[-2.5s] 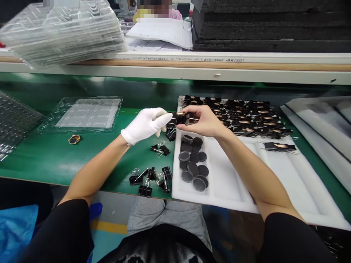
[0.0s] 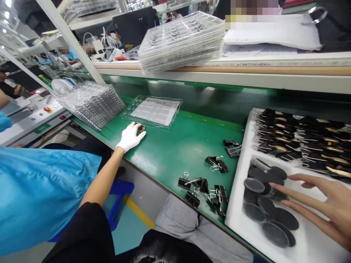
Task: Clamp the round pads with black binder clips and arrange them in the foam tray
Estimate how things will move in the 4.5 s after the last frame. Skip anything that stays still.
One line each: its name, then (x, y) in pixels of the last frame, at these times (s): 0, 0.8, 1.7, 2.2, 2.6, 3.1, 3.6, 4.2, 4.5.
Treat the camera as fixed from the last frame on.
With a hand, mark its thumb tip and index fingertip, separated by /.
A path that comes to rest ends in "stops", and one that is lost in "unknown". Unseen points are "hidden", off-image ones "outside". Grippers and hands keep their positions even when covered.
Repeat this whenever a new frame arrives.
gold watch case: (141, 129) (190, 140) (268, 134) (257, 140) (265, 133) (265, 143) (262, 142) hidden hidden
round dark pad: hidden (244, 139) (243, 136) (245, 144) (260, 136) (257, 153) (247, 152) hidden hidden
black binder clip: (222, 167) (222, 167) (222, 167) (222, 167) (220, 163) (221, 131) (245, 133) hidden hidden
left hand: (144, 132)/(141, 125) (187, 145)/(185, 136) (244, 142)/(238, 129) (236, 151)/(220, 147) (213, 163)/(215, 158) (225, 140)/(228, 137) (259, 137)/(257, 122) (258, 122)/(237, 136) (255, 122)/(236, 139)
right hand: (290, 197)/(273, 187) (248, 129)/(241, 140) (247, 138)/(243, 125) (244, 146)/(242, 144) (256, 140)/(258, 136) (256, 154)/(249, 151) (247, 155)/(243, 150) (233, 156)/(229, 157) (236, 154)/(231, 154)

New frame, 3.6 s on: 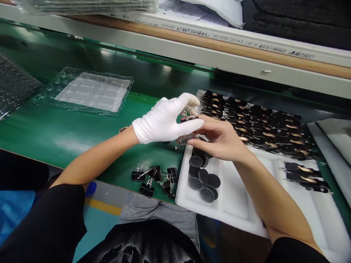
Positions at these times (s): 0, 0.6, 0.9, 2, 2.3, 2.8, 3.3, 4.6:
gold watch case: (186, 140) hidden hidden (179, 132) (182, 132) (194, 120) (191, 123) (178, 141)
round dark pad: (187, 139) hidden hidden (179, 131) (182, 131) (195, 119) (190, 123) hidden
black binder clip: (186, 119) hidden hidden (175, 123) (177, 124) (206, 112) (198, 121) (186, 146)
black binder clip: (164, 143) (164, 143) (164, 143) (164, 143) (164, 143) (163, 138) (183, 106) (176, 126)
left hand: (196, 122)/(196, 107) (195, 107)/(181, 122) (194, 106)/(181, 125) (184, 90)/(170, 114) (189, 84)/(177, 113) (169, 137)/(156, 139) (192, 94)/(181, 106) (156, 70)/(184, 109)
right hand: (187, 142)/(184, 137) (178, 143)/(175, 145) (180, 141)/(176, 142) (176, 132)/(181, 130) (177, 130)/(185, 128) (191, 117)/(197, 115) (183, 125)/(191, 119) (176, 146)/(176, 142)

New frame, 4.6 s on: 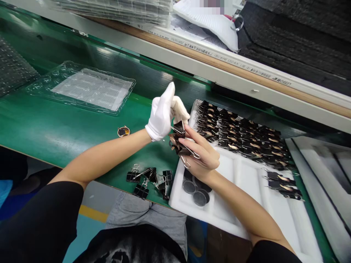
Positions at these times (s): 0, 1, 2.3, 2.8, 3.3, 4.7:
gold watch case: (179, 143) (192, 127) (203, 119) (189, 129) (207, 137) (300, 198)
round dark pad: hidden (191, 129) (201, 122) (202, 130) (203, 138) hidden
black binder clip: (185, 149) (201, 133) (211, 127) (214, 136) (216, 144) hidden
black binder clip: (179, 129) (186, 120) (191, 118) (187, 127) (199, 133) (288, 190)
left hand: (166, 77)/(187, 114) (182, 88)/(187, 115) (189, 87)/(186, 111) (192, 116)/(182, 134) (174, 112)/(171, 130) (154, 111)/(156, 110)
right hand: (176, 148)/(177, 144) (185, 129)/(201, 134) (191, 123)/(206, 123) (176, 139)/(185, 117) (197, 146)/(202, 127) (279, 192)/(279, 180)

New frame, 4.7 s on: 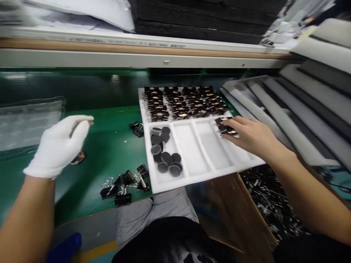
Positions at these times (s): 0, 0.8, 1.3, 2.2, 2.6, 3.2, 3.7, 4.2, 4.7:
black binder clip: (224, 129) (224, 133) (223, 136) stops
gold watch case: (78, 156) (91, 157) (126, 133) (136, 109) (133, 110) (134, 112) (128, 136) (132, 152) (130, 121)
round dark pad: hidden (161, 130) (125, 133) (137, 108) (134, 110) (135, 111) (129, 134) (131, 151) (129, 120)
black binder clip: hidden (107, 196) (107, 196) (107, 196) (115, 178) (125, 156) (125, 125) (126, 142) (123, 128)
left hand: (88, 125)/(93, 122) (95, 161)/(92, 144) (131, 137)/(124, 116) (130, 158)/(133, 146) (136, 179)/(133, 157) (137, 162)/(128, 162) (114, 120)/(106, 134) (125, 146)/(110, 154) (119, 135)/(115, 150)
right hand: (221, 133)/(218, 125) (163, 130)/(162, 134) (127, 128)/(125, 123) (135, 107)/(135, 105) (131, 110)/(133, 108) (132, 111)/(134, 109) (131, 136)/(128, 133) (133, 151)/(128, 149) (126, 120)/(129, 118)

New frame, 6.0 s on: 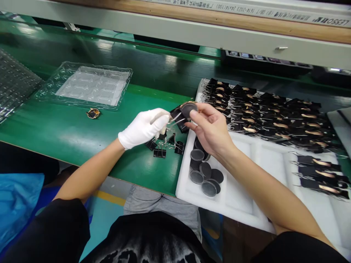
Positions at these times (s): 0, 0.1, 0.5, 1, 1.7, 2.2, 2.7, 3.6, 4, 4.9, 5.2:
gold watch case: (189, 111) (205, 105) (196, 112) (182, 128) (178, 122) (154, 122) (158, 125) (160, 117) (163, 118) (171, 124) (190, 126)
round dark pad: (189, 110) (205, 105) (197, 111) (183, 127) (177, 120) (153, 120) (157, 125) (159, 121) (162, 120) hidden hidden
black binder clip: (178, 114) (200, 116) (198, 122) hidden hidden hidden hidden (163, 122) (168, 120) (178, 127) (202, 131)
black binder clip: (163, 136) (163, 136) (160, 125) (173, 112) (171, 108) (146, 106) (139, 119) (149, 113) (151, 114) (161, 123) (180, 123)
left hand: (168, 114)/(168, 121) (168, 116)/(167, 121) (166, 128)/(168, 123) (167, 108)/(163, 124) (166, 103)/(161, 118) (119, 73)/(149, 99) (136, 78)/(139, 112) (136, 82)/(146, 106) (147, 88)/(150, 114) (151, 99)/(154, 126) (155, 101)/(167, 115)
right hand: (191, 109)/(190, 106) (202, 99)/(195, 101) (193, 104)/(190, 109) (175, 128)/(174, 125) (170, 123)/(171, 119) (148, 123)/(147, 120) (153, 127)/(154, 124) (160, 120)/(159, 113) (158, 132)/(169, 93) (159, 129)/(164, 121) (184, 132)/(184, 122)

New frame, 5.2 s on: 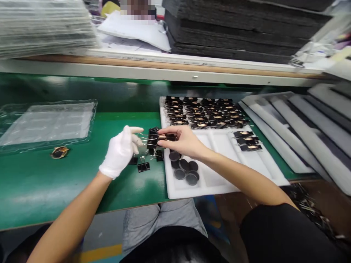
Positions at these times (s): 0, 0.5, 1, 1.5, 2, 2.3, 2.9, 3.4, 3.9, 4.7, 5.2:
gold watch case: (162, 137) (272, 154) (260, 157) stops
black binder clip: (171, 137) (284, 154) (268, 157) (268, 157) (268, 157) (268, 157) (268, 157) (268, 157) (268, 157) (268, 157) hidden
black binder clip: (154, 137) (262, 155) (252, 158) stops
gold watch case: (59, 152) (59, 152) (59, 152) (59, 152) (85, 156) (113, 157) (140, 133) (137, 132) (130, 133) (134, 133) (136, 132)
round dark pad: hidden hidden hidden hidden hidden hidden (145, 132) (137, 131) (130, 132) (134, 132) (136, 131)
black binder clip: hidden hidden hidden (155, 133) (155, 133) (155, 133) (155, 133) (155, 133) (139, 130) (146, 130) (146, 129)
left hand: (129, 125)/(141, 133) (144, 129)/(152, 135) (126, 125)/(133, 130) (32, 157)/(28, 149) (92, 156)/(83, 147) (119, 157)/(114, 143) (144, 137)/(140, 120) (141, 135)/(137, 128) (131, 136)/(129, 132) (137, 136)/(135, 127) (140, 135)/(138, 123)
right hand: (159, 142)/(157, 134) (269, 155)/(264, 149) (265, 153)/(262, 144) (183, 147)/(178, 144) (161, 137)/(158, 132) (173, 153)/(172, 150) (147, 132)/(147, 130) (144, 129)/(144, 125) (141, 129)/(137, 131) (141, 112)/(143, 114) (143, 110)/(147, 112)

